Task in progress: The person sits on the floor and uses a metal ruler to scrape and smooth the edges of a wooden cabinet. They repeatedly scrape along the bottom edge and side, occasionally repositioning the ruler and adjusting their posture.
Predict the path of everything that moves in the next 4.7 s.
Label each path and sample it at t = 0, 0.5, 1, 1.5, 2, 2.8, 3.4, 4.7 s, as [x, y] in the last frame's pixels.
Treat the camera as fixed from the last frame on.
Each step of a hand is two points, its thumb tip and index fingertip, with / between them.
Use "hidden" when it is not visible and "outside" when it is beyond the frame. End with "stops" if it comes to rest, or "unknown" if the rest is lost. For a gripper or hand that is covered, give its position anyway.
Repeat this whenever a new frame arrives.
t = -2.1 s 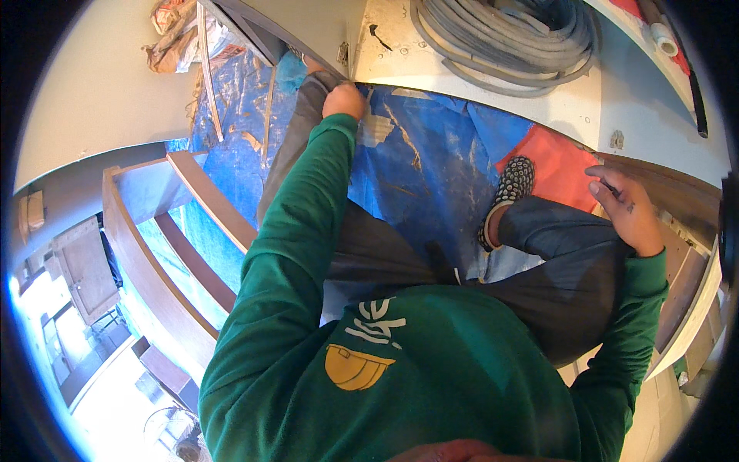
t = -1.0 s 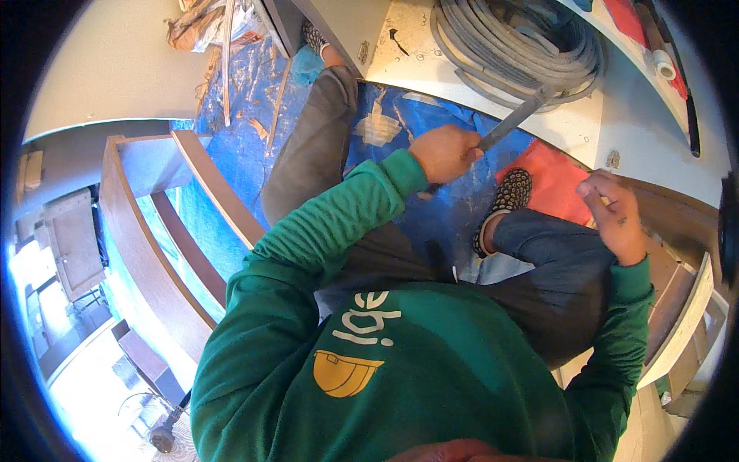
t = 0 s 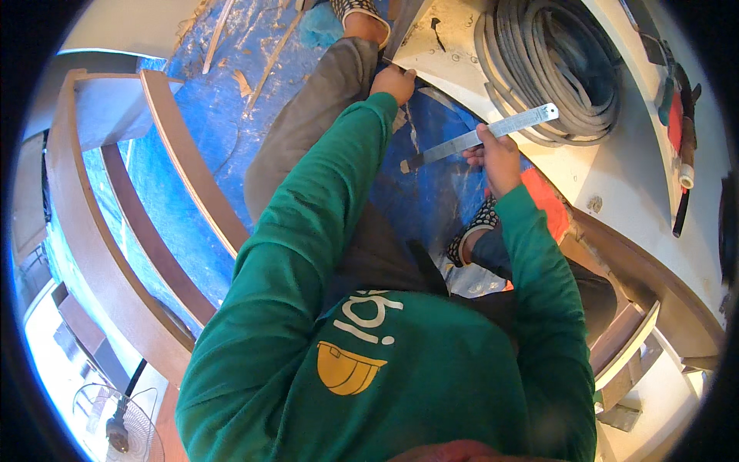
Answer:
metal ruler: [479, 137] [486, 137] [487, 145] [491, 143] [492, 145] [494, 143] [498, 124] [521, 117]
small dark blade: [400, 69] hidden hidden hidden [425, 83] hidden hidden [419, 103]
left hand: [413, 70]/[401, 74] [392, 68]/[386, 71] [393, 62]/[390, 67] [408, 79]/[401, 86] [435, 87]/[416, 90] [434, 111]/[419, 107] [454, 161]/[446, 151] [430, 104]/[420, 103]
right hand: [480, 125]/[474, 134] [489, 127]/[482, 136] [489, 134]/[483, 143] [492, 134]/[486, 144] [492, 136]/[486, 144] [499, 134]/[491, 142] [473, 135]/[468, 141] [485, 123]/[489, 127]

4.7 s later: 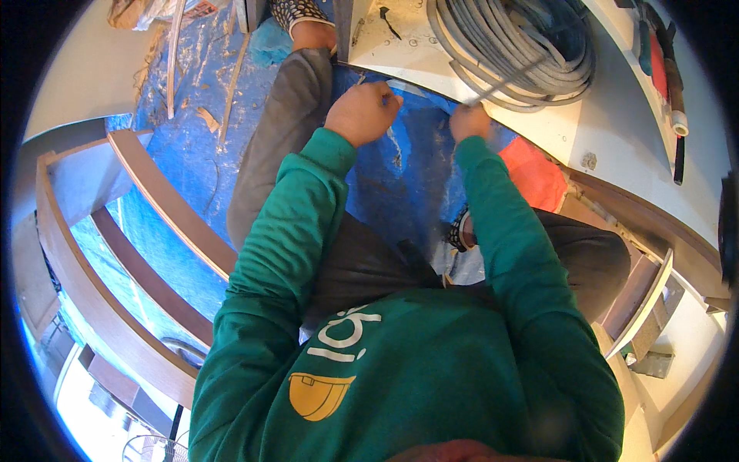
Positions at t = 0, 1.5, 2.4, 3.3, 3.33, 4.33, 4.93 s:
metal ruler: [497, 89] [487, 89] [448, 43] [472, 57] [481, 65] [510, 82] [471, 57]
left hand: [398, 99]/[387, 100] [349, 65]/[352, 65] [359, 68]/[360, 67] [362, 68]/[364, 70] [360, 70]/[361, 71] [369, 66]/[367, 66] [370, 66]/[368, 67]
right hand: [461, 103]/[466, 105] [457, 99]/[453, 103] [411, 72]/[417, 81] [446, 84]/[445, 88] [456, 90]/[454, 93] [478, 98]/[476, 101] [438, 81]/[436, 88]

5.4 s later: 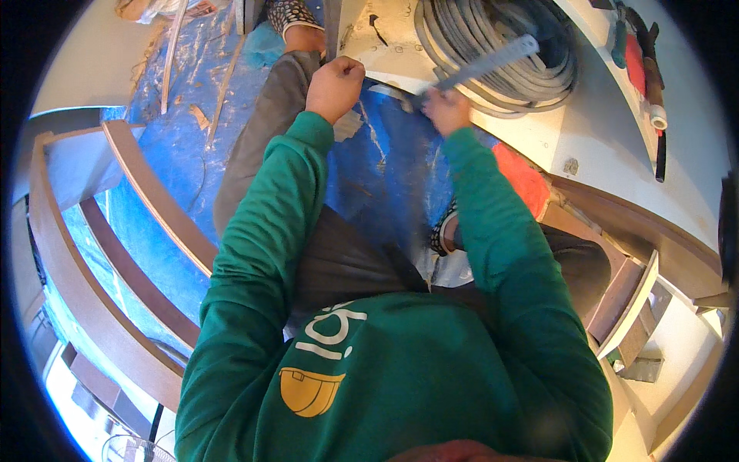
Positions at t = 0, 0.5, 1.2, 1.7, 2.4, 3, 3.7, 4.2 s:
metal ruler: [471, 72] [480, 85] [426, 48] [538, 123] [601, 161] [609, 163] [595, 165] [595, 163]
left hand: [363, 67]/[361, 69] [357, 50]/[349, 70] [352, 55]/[348, 73] [373, 79]/[370, 84] [440, 125]/[442, 116] [439, 140]/[453, 111] [408, 131]/[423, 95] [443, 146]/[462, 120]
right hand: [434, 91]/[433, 98] [442, 99]/[444, 105] [394, 77]/[400, 85] [528, 154]/[529, 159] [574, 204]/[574, 209] [576, 207]/[576, 212] [571, 203]/[572, 209] [571, 205]/[571, 208]

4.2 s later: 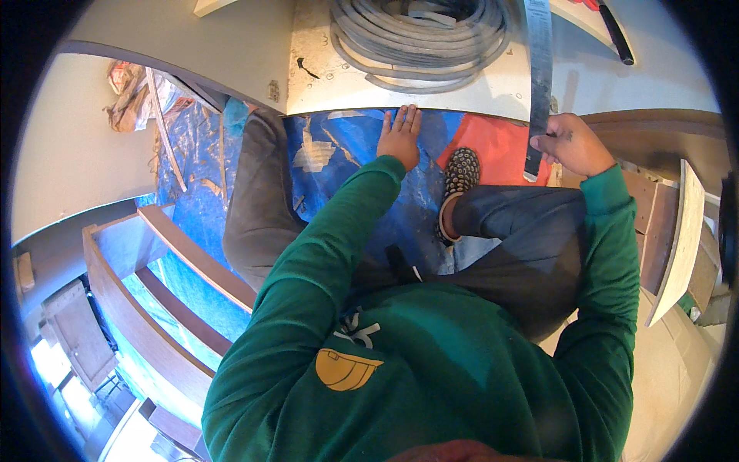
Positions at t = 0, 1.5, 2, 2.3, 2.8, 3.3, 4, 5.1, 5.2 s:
metal ruler: [540, 83] [536, 83] [553, 77] [513, 95] [399, 143] [381, 169] [431, 166] [444, 167] [446, 166]
left hand: [410, 141]/[416, 110] [373, 156]/[380, 133] [385, 190]/[374, 187] [387, 189]/[368, 192] [377, 162]/[375, 161] [384, 171]/[379, 176] [337, 130]/[338, 115] [277, 86]/[274, 82] [264, 88]/[263, 90]
right hand: [536, 141]/[541, 146] [533, 139]/[542, 144] [532, 126]/[535, 132] [529, 121]/[519, 116] [410, 165]/[406, 176] [380, 144]/[376, 151] [424, 125]/[417, 131] [449, 129]/[443, 130] [456, 127]/[451, 127]

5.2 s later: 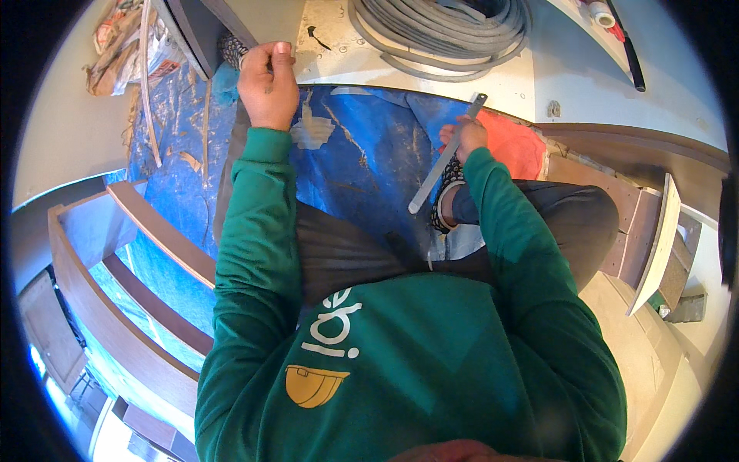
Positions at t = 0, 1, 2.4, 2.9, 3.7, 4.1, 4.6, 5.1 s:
metal ruler: [447, 155] [420, 111] [404, 111] [422, 91] [546, 115] [539, 120] [528, 111] [533, 113]
left hand: [287, 46]/[284, 49] [278, 41]/[237, 30] [400, 140]/[382, 144] [399, 148]/[390, 137] [397, 146]/[386, 134] [401, 150]/[393, 134] stops
right hand: [462, 118]/[456, 117] [417, 105]/[410, 117] [432, 58]/[408, 66] [397, 119]/[394, 124] [537, 133]/[540, 133] [532, 137]/[536, 134] [520, 137]/[524, 135] [518, 129]/[520, 131]

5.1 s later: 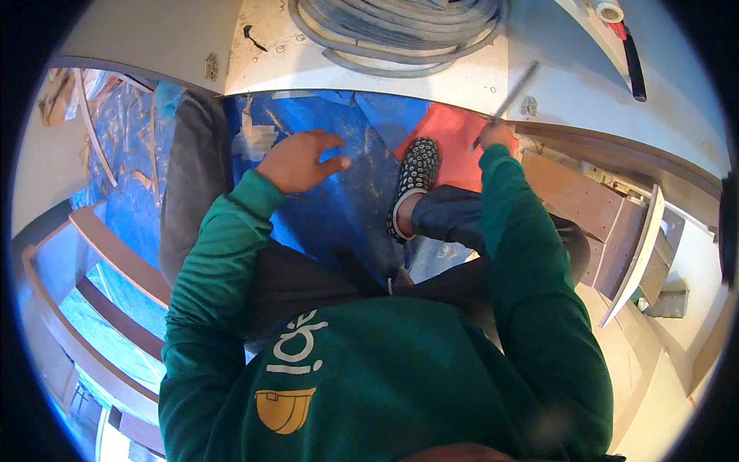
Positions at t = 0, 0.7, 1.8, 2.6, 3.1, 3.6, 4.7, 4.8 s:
metal ruler: [505, 106] [524, 113] [534, 118] [518, 103] [443, 63] [513, 94] [513, 111] [512, 107]
left hand: [344, 164]/[340, 144] [343, 164]/[336, 147] [343, 165]/[337, 144] [342, 165]/[335, 142] [343, 164]/[337, 140] [378, 169]/[383, 141] [287, 217]/[287, 186] [283, 213]/[283, 183]
right hand: [486, 124]/[489, 126] [502, 120]/[504, 123] [507, 121]/[511, 125] [493, 112]/[494, 114] [424, 89]/[426, 89] [496, 113]/[496, 114] [491, 121]/[492, 122] [490, 118]/[491, 119]

